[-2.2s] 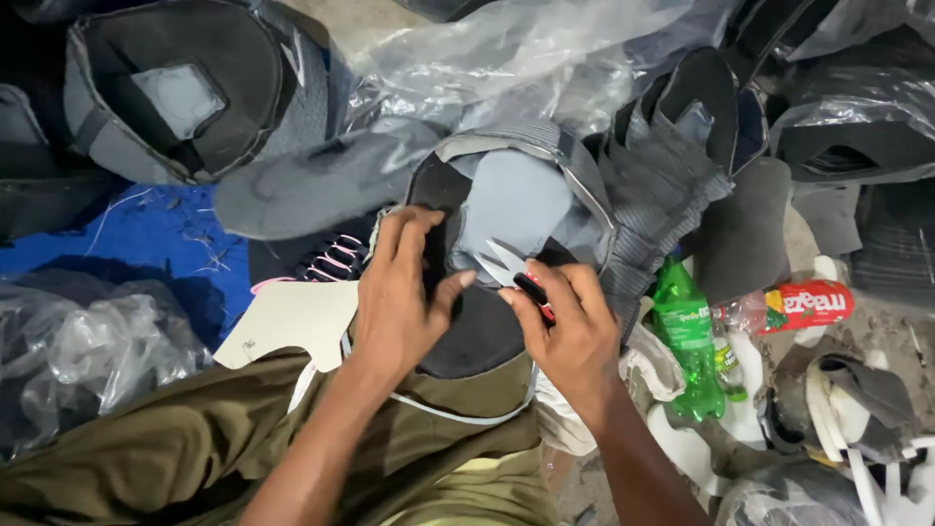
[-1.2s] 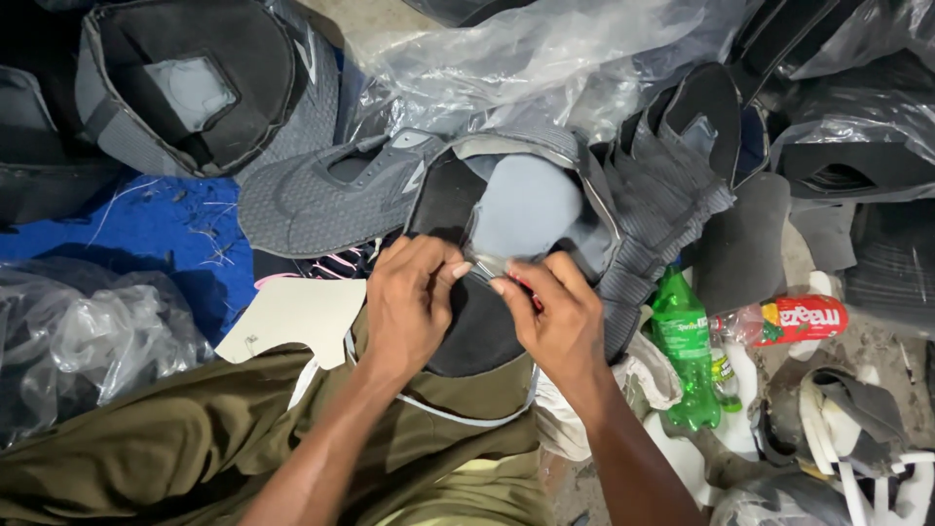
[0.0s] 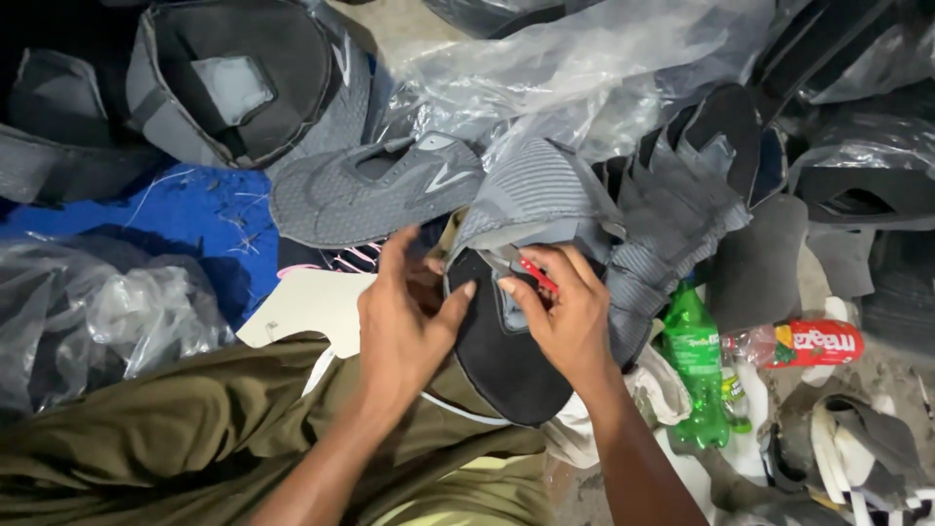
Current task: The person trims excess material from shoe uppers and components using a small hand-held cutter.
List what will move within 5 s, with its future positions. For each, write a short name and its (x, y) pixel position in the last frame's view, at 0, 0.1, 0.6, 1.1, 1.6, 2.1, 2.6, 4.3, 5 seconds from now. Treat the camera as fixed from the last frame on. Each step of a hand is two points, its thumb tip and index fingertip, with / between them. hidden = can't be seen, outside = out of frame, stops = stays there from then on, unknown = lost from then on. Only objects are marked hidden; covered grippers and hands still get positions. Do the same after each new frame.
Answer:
red-handled thread snips: (526, 269) (523, 273) (520, 275) (517, 283) (509, 277) (512, 293) (484, 301) hidden (564, 297)
grey shoe upper with black lining: (529, 270) (526, 273) (526, 275) (522, 277) (519, 275) (515, 272) (523, 272) (505, 267) (502, 316)
left hand: (467, 290)/(417, 231) (464, 270)/(431, 219) (432, 257)/(424, 265) (432, 249)/(433, 247) (442, 272)/(435, 270) (422, 265)/(422, 269) (441, 283)/(440, 282) (440, 268)/(430, 209) (438, 277)/(467, 237)
right hand: (507, 277)/(526, 254) (504, 281)/(523, 258) (501, 284)/(522, 259) (504, 297)/(523, 272) (486, 276)/(511, 254) (502, 309)/(524, 278) (469, 313)/(486, 285) (760, 521)/(806, 460) (540, 283)/(552, 239)

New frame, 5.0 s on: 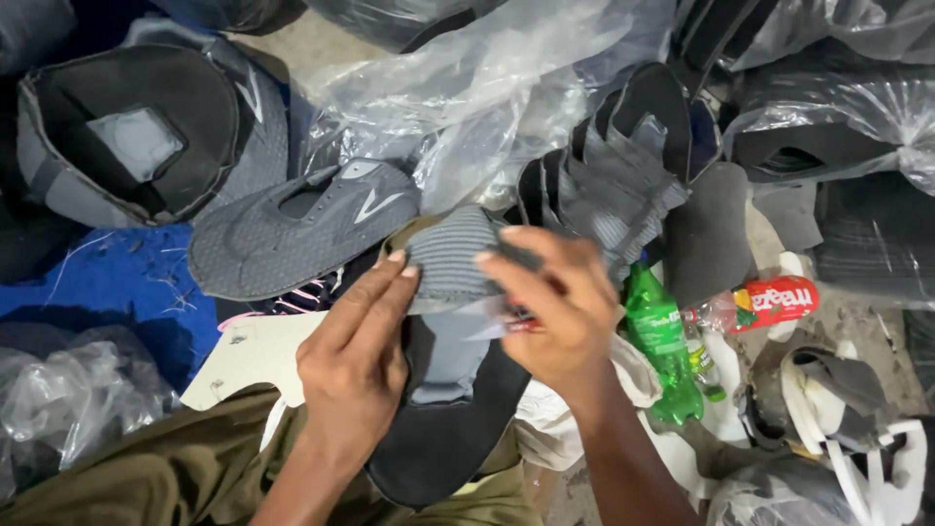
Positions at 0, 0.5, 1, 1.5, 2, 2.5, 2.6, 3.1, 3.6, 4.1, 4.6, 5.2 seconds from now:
red-handled thread snips: (514, 314) (558, 293) (615, 306) (583, 294) (587, 284) (575, 293) (578, 291) (586, 295) (579, 309) (501, 305) (500, 295) (466, 305)
grey shoe upper with black lining: (453, 343) (422, 300) (461, 267) (446, 280) (456, 271) (466, 282) (465, 281) (468, 273) (475, 181) (435, 240) stops
left hand: (383, 311)/(404, 268) (295, 269)/(288, 236) (334, 321)/(275, 287) (495, 321)/(509, 264) (388, 233)/(378, 234) (497, 290)/(509, 267) (484, 252)/(480, 249) (489, 272)/(526, 217) (441, 242)/(445, 169) (357, 312)/(370, 291) (396, 304)/(395, 290) (400, 311)/(401, 304)
right hand: (491, 301)/(491, 258) (522, 293)/(538, 309) (570, 278)/(594, 253) (536, 276)/(552, 249) (546, 268)/(560, 245) (531, 279)/(546, 252) (537, 273)/(552, 248) (536, 284)/(556, 257) (549, 272)/(556, 236) (449, 334)/(465, 277) (459, 315)/(467, 271) (449, 319)/(463, 276)

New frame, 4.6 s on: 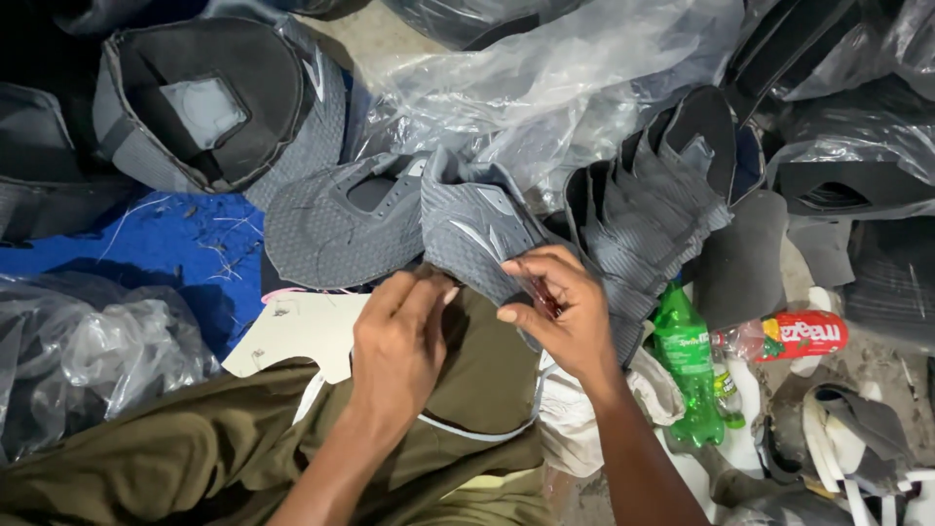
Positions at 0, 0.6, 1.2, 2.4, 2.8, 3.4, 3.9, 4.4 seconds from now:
red-handled thread snips: (542, 295) (512, 301) (522, 296) (592, 285) (549, 291) (553, 297) (585, 315) hidden
grey shoe upper with black lining: (485, 237) (491, 233) (487, 232) (464, 275) (433, 292) (431, 272) (475, 267) (505, 284)
left hand: (444, 294)/(446, 279) (449, 301)/(452, 293) (450, 308)/(459, 295) (408, 309)/(414, 284) (369, 299)/(380, 274) (414, 314)/(398, 264) (408, 311)/(441, 288) (413, 421)/(432, 415)
right hand: (500, 311)/(511, 268) (493, 313)/(512, 272) (498, 307)/(513, 271) (566, 288)/(564, 268) (516, 308)/(520, 283) (512, 301)/(527, 273) (522, 307)/(539, 279) (670, 305)/(671, 286)

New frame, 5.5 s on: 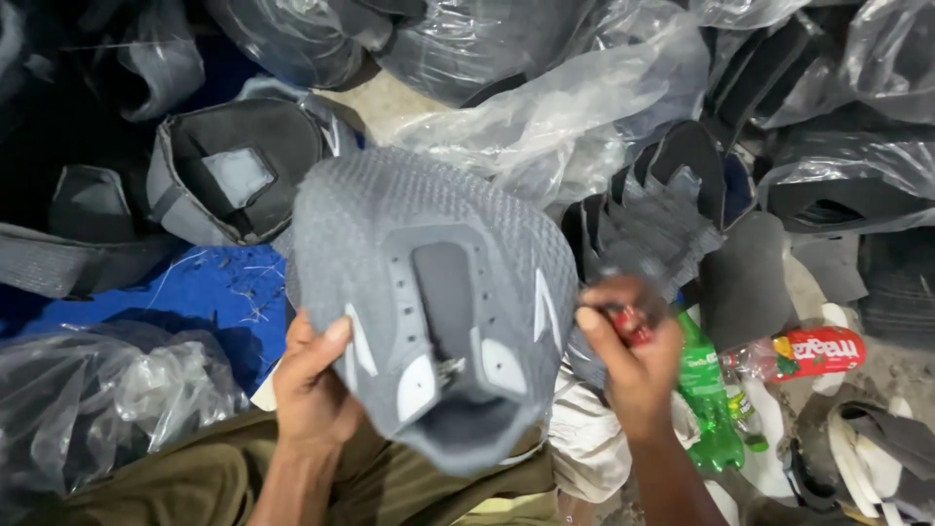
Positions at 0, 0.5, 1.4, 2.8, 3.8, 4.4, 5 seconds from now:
red-handled thread snips: (625, 321) (530, 373) (685, 187) (588, 192) (518, 276) (509, 347) (492, 337)
grey shoe upper with black lining: (435, 300) (428, 316) (716, 163) (688, 159) stops
grey shoe upper with black lining: (319, 271) (319, 271) (319, 271) (466, 247) (443, 312) (444, 286) (436, 289)
left hand: (346, 328)/(352, 277) (336, 317)/(361, 300) (221, 414)/(236, 401) (263, 384)/(265, 369) (460, 365)/(443, 348) (450, 346)/(438, 347) (400, 322)/(389, 317)
right hand: (582, 325)/(585, 317) (483, 416)/(478, 365) (674, 209)/(689, 206) (540, 216)/(569, 183) (491, 290)/(507, 261) (494, 368)/(511, 333) (474, 350)/(500, 327)

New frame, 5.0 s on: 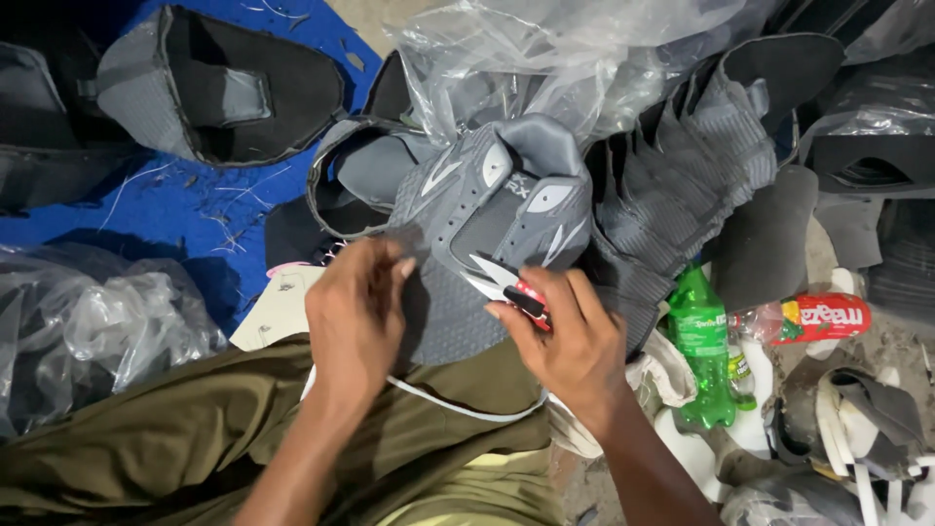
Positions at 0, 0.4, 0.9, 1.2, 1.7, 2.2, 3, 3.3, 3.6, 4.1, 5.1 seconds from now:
red-handled thread snips: (514, 291) (487, 274) (475, 266) (483, 270) (480, 267) (480, 268) (486, 264) (522, 241) (513, 258) (544, 251) (578, 201)
grey shoe upper with black lining: (489, 237) (483, 230) (487, 225) (486, 227) (486, 224) (484, 227) (482, 229) (468, 235) (484, 241) (492, 257) (492, 260)
left hand: (406, 266)/(393, 260) (414, 261)/(407, 250) (424, 260)/(411, 252) (409, 255)/(403, 240) (411, 249)/(404, 241) (412, 248)/(405, 240) (364, 243)/(356, 241) (293, 250)/(273, 243) (411, 269)/(399, 271) (452, 324)/(448, 305) (450, 329)/(439, 278)
right hand: (492, 303)/(524, 280) (472, 291)/(494, 258) (462, 284)/(485, 253) (470, 287)/(491, 255) (468, 285)/(488, 254) (467, 285)/(487, 254) (472, 277)/(488, 254) (513, 259)/(530, 232) (496, 271)/(523, 242) (521, 265)/(546, 237) (545, 200)/(563, 178)

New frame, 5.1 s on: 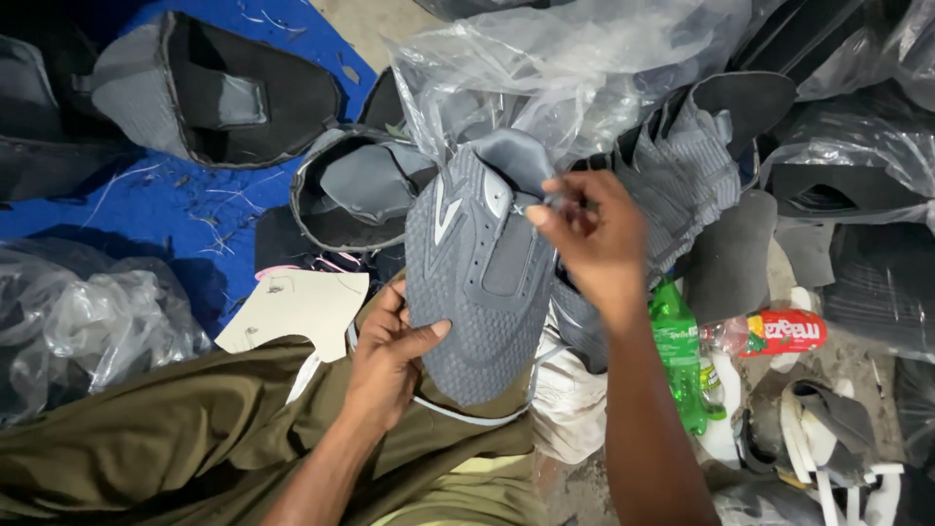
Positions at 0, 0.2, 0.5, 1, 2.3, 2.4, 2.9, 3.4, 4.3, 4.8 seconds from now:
red-handled thread snips: (570, 209) (552, 196) (538, 216) (545, 226) (570, 239) (546, 257) (596, 258) (648, 261) (637, 259) (633, 259)
grey shoe upper with black lining: (482, 266) (484, 262) (476, 259) (478, 261) (468, 272) (460, 268) (552, 183) (507, 259) stops
left hand: (445, 329)/(435, 280) (457, 345)/(445, 295) (437, 283)/(422, 258) (460, 195)/(463, 187) (400, 230)/(374, 229) (404, 237)/(390, 248) (504, 261)/(513, 241) (488, 370)/(494, 344) (518, 297)/(526, 292) (185, 254)/(148, 234)
right hand: (539, 206)/(556, 186) (515, 205)/(538, 180) (502, 217)/(524, 187) (517, 235)/(540, 197) (568, 247)/(566, 239) (551, 264)/(548, 257) (625, 204)/(614, 202) (611, 242)/(629, 223) (610, 248)/(600, 243) (602, 252)/(597, 246)

